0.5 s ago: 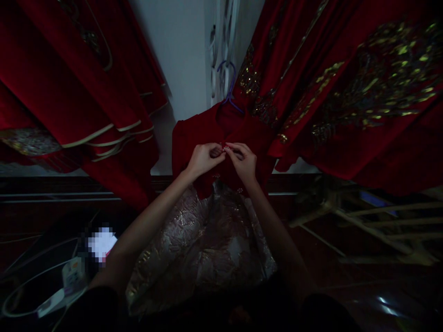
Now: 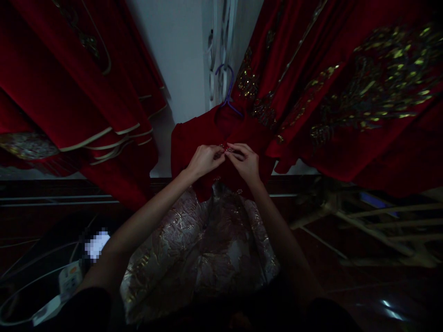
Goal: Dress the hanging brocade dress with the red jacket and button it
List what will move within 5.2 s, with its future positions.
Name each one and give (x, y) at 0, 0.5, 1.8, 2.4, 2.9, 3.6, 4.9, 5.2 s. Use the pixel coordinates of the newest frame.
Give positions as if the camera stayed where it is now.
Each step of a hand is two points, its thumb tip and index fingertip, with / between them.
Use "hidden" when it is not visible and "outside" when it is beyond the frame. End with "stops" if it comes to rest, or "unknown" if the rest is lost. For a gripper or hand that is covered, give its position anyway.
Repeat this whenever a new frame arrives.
left hand: (224, 156)/(226, 156) (226, 160)/(233, 156) (195, 159)/(198, 159) (201, 161)/(202, 159) (203, 164)/(204, 160) (202, 176)/(203, 171) (191, 180)/(191, 179) (196, 179)/(194, 174)
right hand: (228, 153)/(227, 145) (226, 153)/(231, 141) (219, 178)/(219, 169) (212, 162)/(211, 158) (211, 161)/(209, 158) (239, 176)/(235, 175) (227, 184)/(225, 177) (228, 184)/(227, 176)

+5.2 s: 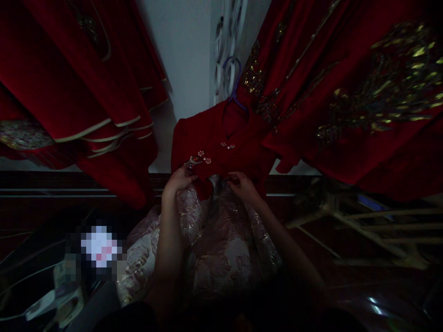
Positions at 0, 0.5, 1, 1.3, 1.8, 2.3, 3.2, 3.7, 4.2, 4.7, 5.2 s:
left hand: (197, 177)/(195, 170) (199, 171)/(197, 170) (203, 174)/(203, 173) (203, 165)/(204, 172) (205, 171)/(202, 170) (201, 176)/(201, 173) (206, 176)/(203, 176) (208, 176)/(206, 173) (206, 177)/(204, 175) (203, 157)/(206, 160) (205, 156)/(206, 158)
right hand: (230, 182)/(229, 174) (225, 184)/(226, 179) (213, 181)/(216, 178) (206, 173)/(209, 172) (205, 170)/(207, 171) (219, 177)/(218, 175) (213, 188)/(213, 176) (212, 188)/(212, 175) (212, 188)/(213, 176) (222, 185)/(223, 178) (220, 189)/(222, 180)

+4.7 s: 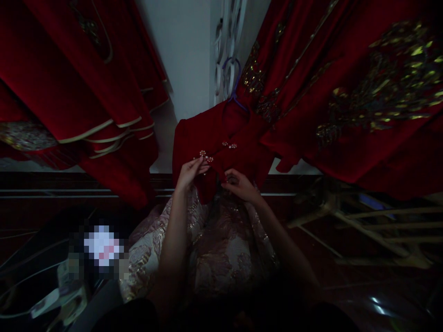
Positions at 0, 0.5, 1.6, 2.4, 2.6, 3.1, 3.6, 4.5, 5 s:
red jacket with jeweled clasps: (223, 148) (223, 148) (229, 151) (230, 154) stops
left hand: (204, 157)/(207, 160) (206, 156)/(207, 158) (229, 143)/(231, 137) (232, 150)/(232, 150) (230, 148)/(231, 149) (230, 148)/(229, 148) (232, 146)/(233, 146) (236, 149)/(237, 148) (236, 143)/(237, 145)
right hand: (222, 185)/(224, 178) (221, 188)/(222, 180) (236, 198)/(233, 189) (233, 201)/(231, 192) (233, 201)/(231, 191) (231, 199)/(230, 189) (231, 195)/(229, 187) stops

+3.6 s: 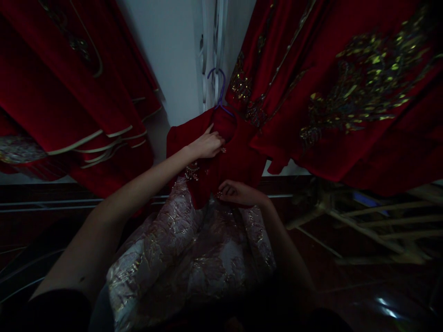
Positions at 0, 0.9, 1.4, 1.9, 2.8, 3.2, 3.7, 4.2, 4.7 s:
red jacket with jeweled clasps: (218, 158) (219, 160) (219, 159) (216, 158) (212, 130) (213, 137) (178, 180) stops
pink brocade dress: (203, 246) (203, 246) (203, 246) (203, 246) (203, 246) (204, 236) (206, 233) (205, 235) (208, 236)
left hand: (222, 150)/(223, 150) (224, 152)/(226, 151) (224, 147)/(226, 149) (215, 151)/(212, 150) unknown
right hand: (221, 198)/(219, 191) (222, 197)/(218, 192) (222, 196)/(218, 191) (218, 133)/(220, 129) (257, 130)/(252, 130) (261, 138)/(261, 141) (271, 134)/(268, 133) (260, 162)/(261, 162) (281, 156)/(281, 156)

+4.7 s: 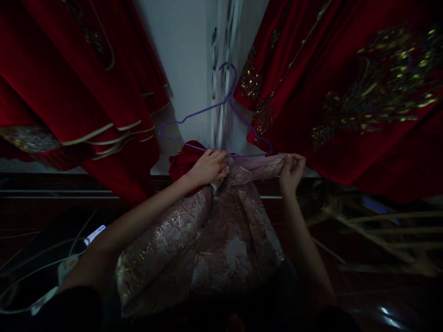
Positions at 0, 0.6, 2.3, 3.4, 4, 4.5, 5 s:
red jacket with jeweled clasps: (186, 162) (186, 162) (186, 162) (178, 165) (195, 157) (198, 149) (207, 141)
left hand: (226, 172)/(223, 168) (229, 173)/(227, 171) (181, 125)/(182, 126) (185, 112)/(181, 116) (208, 109)/(205, 118) (199, 107)/(201, 115) (206, 114)/(201, 119)
right hand: (290, 157)/(289, 157) (271, 130)/(269, 130) (262, 127)/(261, 122) (260, 128)/(259, 124) (235, 130)/(240, 136) (220, 139)/(224, 145) (232, 118)/(241, 117)

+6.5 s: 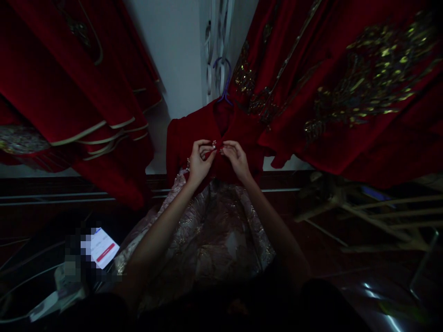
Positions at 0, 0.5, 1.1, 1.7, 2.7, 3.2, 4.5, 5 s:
left hand: (215, 151)/(209, 144) (214, 153)/(216, 149) (222, 151)/(219, 151) (220, 152)/(219, 151) (222, 161)/(223, 151) (194, 156)/(196, 156) (223, 174)/(227, 169) (227, 178)/(223, 161)
right hand: (223, 149)/(224, 145) (221, 147)/(221, 142) (226, 146)/(222, 141) (222, 150)/(222, 142) (249, 169)/(244, 158) (247, 176)/(244, 163) (234, 171)/(234, 168) (231, 171)/(231, 167)

